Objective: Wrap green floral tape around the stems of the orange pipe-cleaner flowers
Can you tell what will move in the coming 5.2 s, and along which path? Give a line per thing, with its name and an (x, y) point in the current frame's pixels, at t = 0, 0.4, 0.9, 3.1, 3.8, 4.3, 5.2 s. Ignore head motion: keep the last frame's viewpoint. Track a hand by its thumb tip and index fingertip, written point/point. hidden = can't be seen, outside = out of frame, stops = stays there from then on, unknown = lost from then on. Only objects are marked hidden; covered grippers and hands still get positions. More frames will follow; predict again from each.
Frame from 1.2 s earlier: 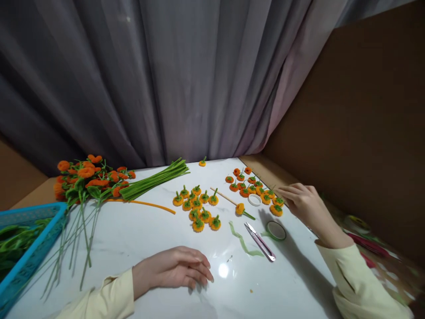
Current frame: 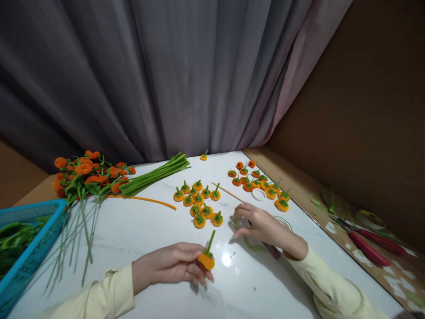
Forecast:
orange pipe-cleaner flower with green stem: (207, 259) (199, 253) (201, 245) (201, 250) (199, 258) (200, 262) (200, 264)
strip of green floral tape: (249, 244) (228, 232) (234, 259) outside (224, 311) (225, 315) (227, 314)
left hand: (202, 252)/(207, 262) (196, 240)/(199, 254) (198, 243)/(202, 244) (195, 297)/(195, 263) (200, 286)/(198, 264) (201, 286)/(203, 272) (200, 288)/(204, 279)
right hand: (231, 234)/(234, 223) (228, 229)/(234, 229) (228, 233)/(226, 229) (229, 314)/(214, 271) (202, 274)/(198, 246) (202, 275)/(203, 265) (204, 274)/(203, 265)

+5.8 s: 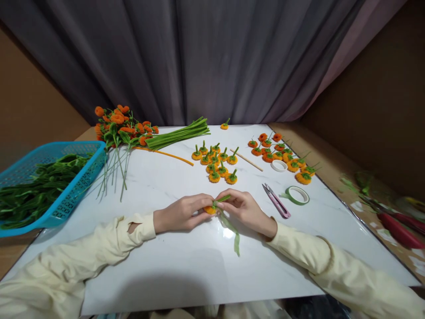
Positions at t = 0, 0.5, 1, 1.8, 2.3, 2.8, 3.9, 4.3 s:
left hand: (211, 216)/(217, 209) (211, 216)/(216, 209) (211, 215)/(216, 207) (212, 216)/(218, 207) (211, 214)/(217, 205) stops

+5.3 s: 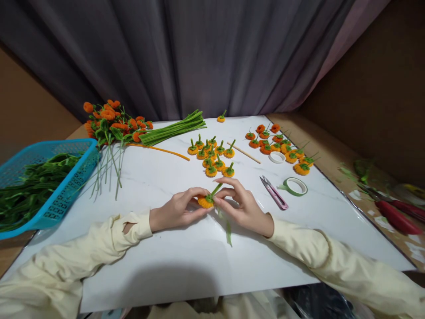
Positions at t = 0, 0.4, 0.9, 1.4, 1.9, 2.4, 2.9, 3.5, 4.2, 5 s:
left hand: (208, 211)/(210, 195) (206, 205)/(207, 194) (206, 205)/(209, 194) (207, 209)/(209, 195) (207, 210)/(212, 199) (207, 209)/(212, 197) (208, 206)/(210, 196) (211, 209)/(210, 199) (213, 210)/(211, 205) (214, 207)/(213, 199)
right hand: (216, 201)/(214, 183) (213, 198)/(216, 199) (215, 195)/(219, 193) (213, 195)/(216, 192) (213, 195)/(215, 194) (213, 196)/(215, 195) (213, 197)/(215, 194) (215, 201)/(215, 199) (222, 207)/(215, 207) (218, 207)/(219, 213)

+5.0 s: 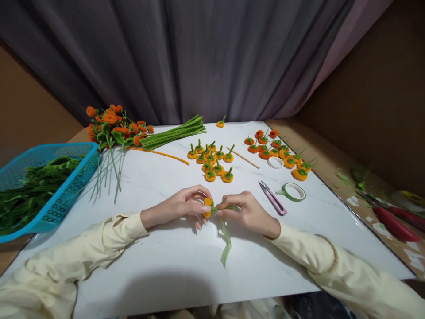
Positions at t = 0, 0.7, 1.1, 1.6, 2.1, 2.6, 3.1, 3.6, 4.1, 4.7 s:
orange pipe-cleaner flower with green stem: (209, 208) (207, 210) (206, 211) (207, 205) (206, 210) (206, 210) (204, 217) (207, 213) (200, 220) (197, 232)
strip of green floral tape: (226, 239) (222, 240) (221, 240) (219, 236) (222, 238) (213, 241) (211, 239) (207, 241) (212, 251) (206, 247)
left hand: (212, 211)/(212, 204) (213, 208)/(210, 207) (217, 210)/(210, 210) (212, 216)/(211, 205) (208, 215)/(214, 213) (209, 219)/(210, 214) (210, 224)/(208, 219) (211, 219)/(210, 211) (203, 224)/(206, 227) (204, 225)/(205, 228)
right hand: (216, 212)/(218, 218) (211, 213)/(216, 215) (214, 212)/(212, 216) (216, 207)/(214, 211) (214, 215)/(214, 214) (214, 214)/(213, 213) (218, 221)/(213, 223) (217, 216)/(214, 222) (212, 225)/(210, 229) (214, 232)/(208, 232)

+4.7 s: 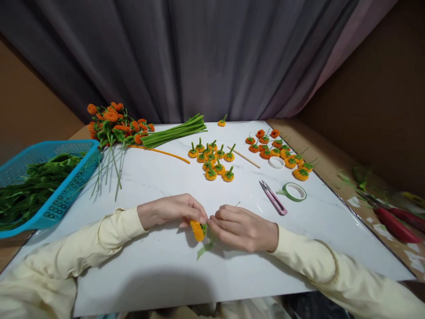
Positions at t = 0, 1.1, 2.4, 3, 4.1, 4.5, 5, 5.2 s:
orange pipe-cleaner flower with green stem: (198, 230) (202, 211) (193, 196) (202, 199) (195, 195) stops
strip of green floral tape: (207, 245) (217, 242) (215, 222) (224, 226) (211, 220) (213, 220) (229, 208) (223, 218)
left hand: (205, 223)/(206, 227) (204, 218)/(207, 218) (200, 184)/(199, 190) (210, 203)/(212, 204) (204, 197)/(205, 199) stops
right hand: (215, 231)/(209, 230) (214, 218)/(212, 217) (213, 199)/(209, 197) (214, 201)/(209, 191) (216, 206)/(211, 194) (209, 206)/(215, 203) (217, 203)/(226, 200) (217, 200)/(225, 198)

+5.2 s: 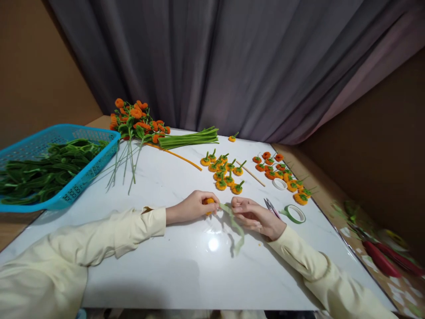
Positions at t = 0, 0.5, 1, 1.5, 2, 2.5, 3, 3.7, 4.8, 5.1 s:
orange pipe-cleaner flower with green stem: (211, 204) (211, 204) (211, 204) (211, 204) (210, 204) (209, 202) (210, 203) (211, 205) (217, 193) (223, 202)
strip of green floral tape: (237, 228) (235, 224) (239, 222) (232, 223) (236, 222) (241, 230) (226, 225) (222, 228) (233, 210) (232, 203)
left hand: (220, 207)/(219, 210) (219, 207)/(218, 210) (219, 210)/(218, 212) (218, 209)/(218, 211) (217, 208)/(217, 210) (217, 206)/(217, 209) (218, 207)/(219, 210) (217, 209)/(217, 214) (215, 196)/(223, 193) (216, 202)/(229, 209)
right hand: (234, 209)/(239, 209) (225, 219)/(235, 215) (233, 216)/(243, 223) (234, 230)/(243, 226) (236, 229)/(237, 232) (245, 241)/(262, 251) (237, 213)/(237, 210) (218, 215)/(225, 209) (234, 196)/(230, 203) (236, 198)/(231, 202)

